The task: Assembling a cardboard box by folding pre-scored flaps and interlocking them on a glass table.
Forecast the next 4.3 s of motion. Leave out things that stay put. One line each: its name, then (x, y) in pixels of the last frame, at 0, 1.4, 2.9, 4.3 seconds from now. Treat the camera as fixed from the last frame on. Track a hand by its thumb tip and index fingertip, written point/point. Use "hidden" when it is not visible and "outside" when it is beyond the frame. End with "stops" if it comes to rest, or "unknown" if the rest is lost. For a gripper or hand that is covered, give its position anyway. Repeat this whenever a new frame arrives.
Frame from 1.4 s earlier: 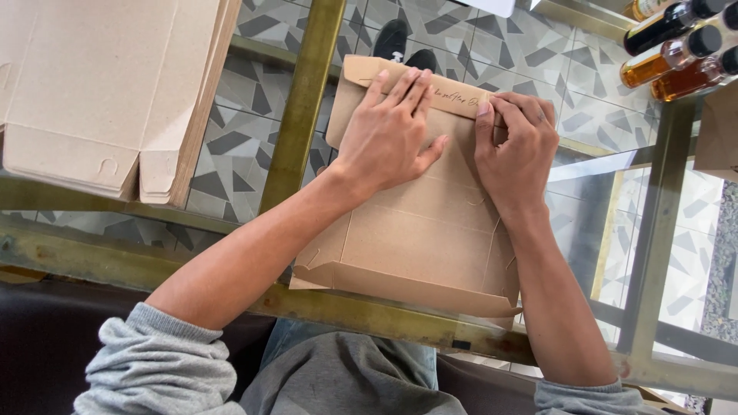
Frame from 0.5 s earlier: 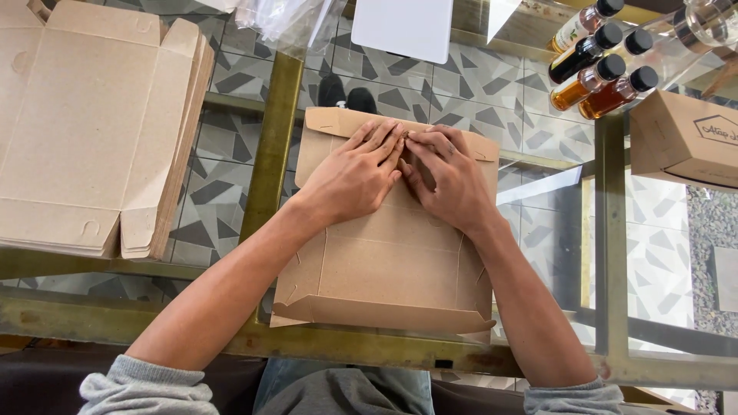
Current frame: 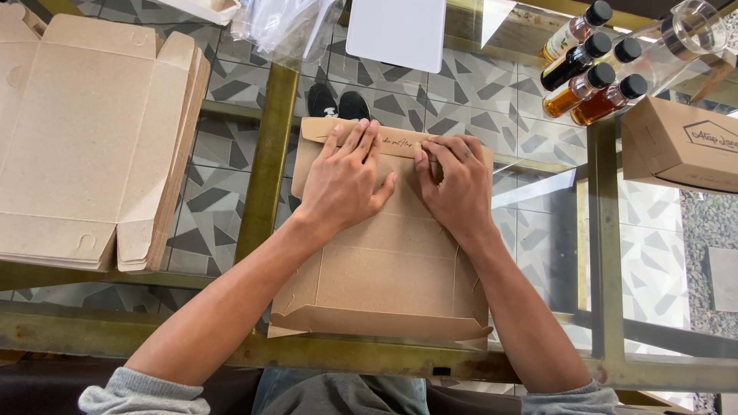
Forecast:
left hand: (396, 177)/(380, 136) (403, 182)/(387, 138) (410, 190)/(354, 118) (388, 177)/(378, 151)
right hand: (416, 153)/(424, 142) (419, 150)/(427, 139) (432, 144)/(439, 138) (401, 147)/(407, 142)

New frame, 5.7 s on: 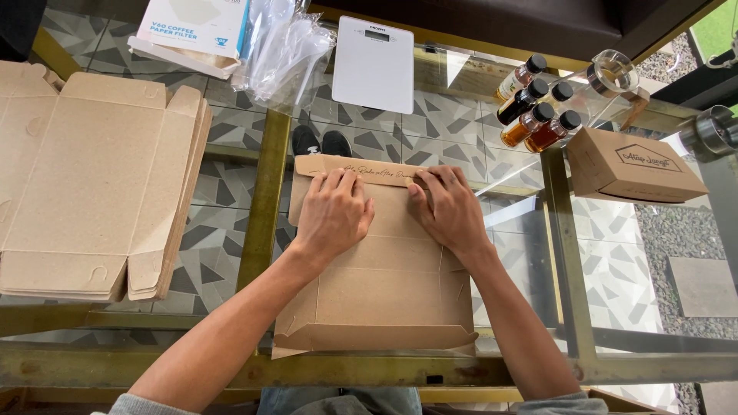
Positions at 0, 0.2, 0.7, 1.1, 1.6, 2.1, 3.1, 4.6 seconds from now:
brown printed cardboard box blank: (378, 256) (378, 256) (377, 257) (380, 256) (380, 258) (379, 257) (375, 251) (377, 293)
left hand: (369, 204)/(359, 181) (370, 204)/(359, 181) (360, 192)/(363, 178) (412, 185)/(398, 180) (433, 184)/(413, 181) (365, 180)/(363, 167) (355, 169)/(355, 154) (342, 332)/(347, 311)
right hand: (408, 189)/(418, 175) (404, 191)/(419, 176) (374, 217)/(384, 185) (373, 221)/(383, 193) (380, 219)/(386, 206) (377, 217)/(385, 188) (427, 186)/(427, 160) (437, 323)/(425, 301)

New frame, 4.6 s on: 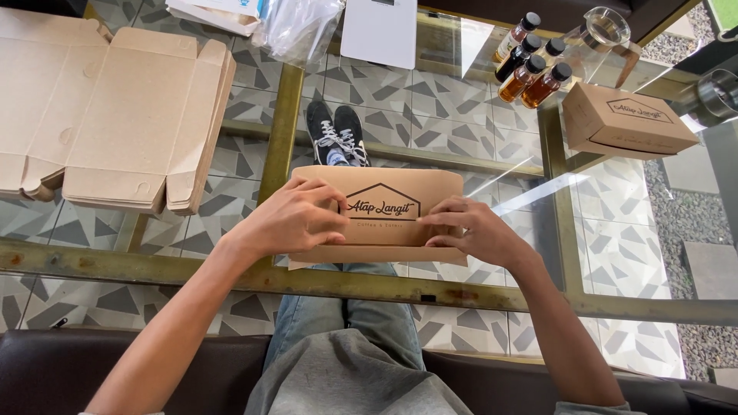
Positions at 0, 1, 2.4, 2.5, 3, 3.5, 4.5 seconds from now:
brown printed cardboard box blank: (377, 216) (380, 221) (372, 226) (374, 223) (382, 185) (380, 181) (379, 178)
left hand: (345, 244)/(351, 230) (340, 243)/(347, 215) (383, 242)/(373, 192) (385, 238)/(373, 189) (386, 177)/(380, 146) (384, 184)/(385, 139) (372, 147)/(334, 111)
right hand: (431, 245)/(420, 225) (417, 299)/(413, 282) (420, 266)/(463, 307) (422, 257)/(460, 299) (391, 167)/(388, 138) (385, 162)/(386, 137) (385, 162)/(391, 134)

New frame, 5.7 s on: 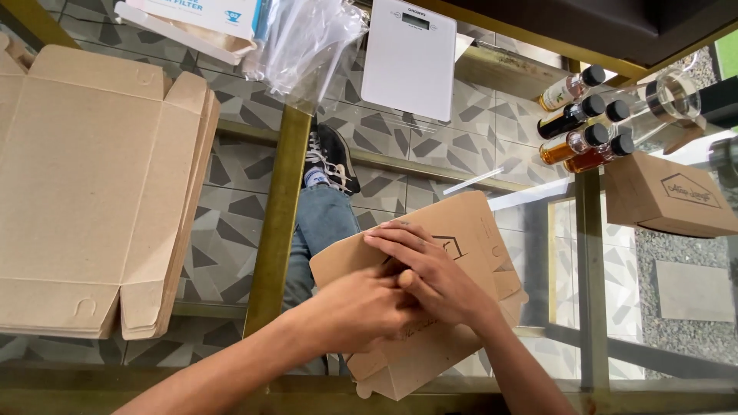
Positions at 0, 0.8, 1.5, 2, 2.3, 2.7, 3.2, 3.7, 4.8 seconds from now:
brown printed cardboard box blank: (421, 290) (441, 261) (440, 257) (451, 285) (451, 287) (451, 285) (446, 272) (445, 275) (449, 280)
left hand: (401, 338)/(413, 308) (436, 322)/(419, 305) (432, 332)/(450, 266) (436, 330)/(421, 311) (452, 339)/(453, 299) (452, 337)/(443, 303) (448, 332)/(452, 294) stops
right hand: (403, 275)/(367, 239) (423, 288)/(380, 239) (443, 268)/(411, 211) (457, 306)/(407, 235) (473, 308)/(408, 245) (453, 313)/(401, 242) (444, 285)/(407, 220) (445, 278)/(407, 222) (453, 283)/(410, 231)

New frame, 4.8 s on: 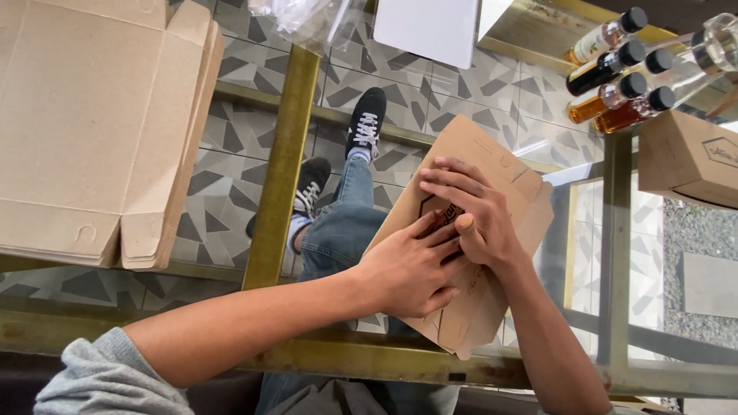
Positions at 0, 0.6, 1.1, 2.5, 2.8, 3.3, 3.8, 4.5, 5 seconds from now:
brown printed cardboard box blank: (460, 234) (454, 223) (454, 226) (455, 225) (451, 223) (450, 219) (447, 205) (439, 201) (439, 194)
left hand: (457, 292)/(468, 254) (456, 291)/(468, 247) (456, 291)/(463, 251) (457, 288)/(456, 254) (447, 284)/(465, 242) (466, 296)/(466, 236) (460, 282)/(463, 220) (456, 274)/(463, 221) (459, 273)/(449, 229)
right hand: (464, 229)/(420, 182) (459, 211)/(421, 170) (440, 219)/(413, 177) (431, 233)/(412, 177) (443, 185)/(429, 148) (431, 173)/(433, 139) (421, 175)/(413, 157) (379, 244)/(360, 219) (383, 221)/(363, 213)

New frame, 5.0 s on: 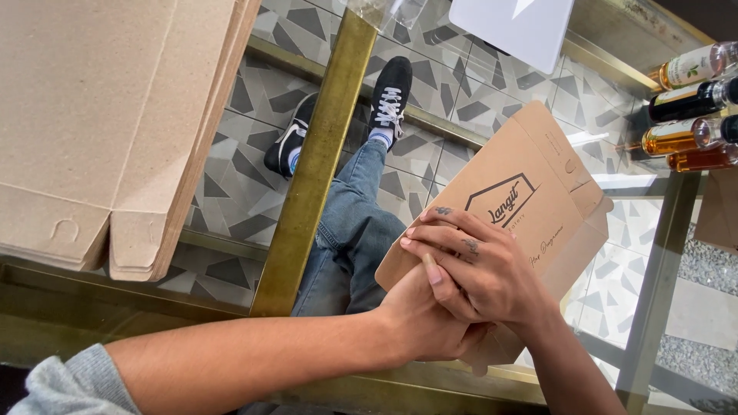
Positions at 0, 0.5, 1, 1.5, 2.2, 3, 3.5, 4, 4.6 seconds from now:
brown printed cardboard box blank: (497, 231) (498, 233) (505, 239) (507, 243) (499, 254) stops
left hand: (498, 318)/(491, 263) (495, 325)/(486, 275) (500, 329)/(511, 265) (500, 331)/(504, 268) (489, 323)/(504, 277) (494, 341)/(505, 274) (493, 337)/(489, 280) (486, 329)/(515, 270) (495, 340)/(507, 272)
right hand: (435, 264)/(407, 244) (463, 229)/(439, 209) (479, 212)/(459, 189) (498, 197)/(483, 166) (515, 193)/(486, 164) (501, 201)/(472, 181) (464, 255)/(428, 236) (436, 311)/(394, 269) (476, 226)/(452, 207)

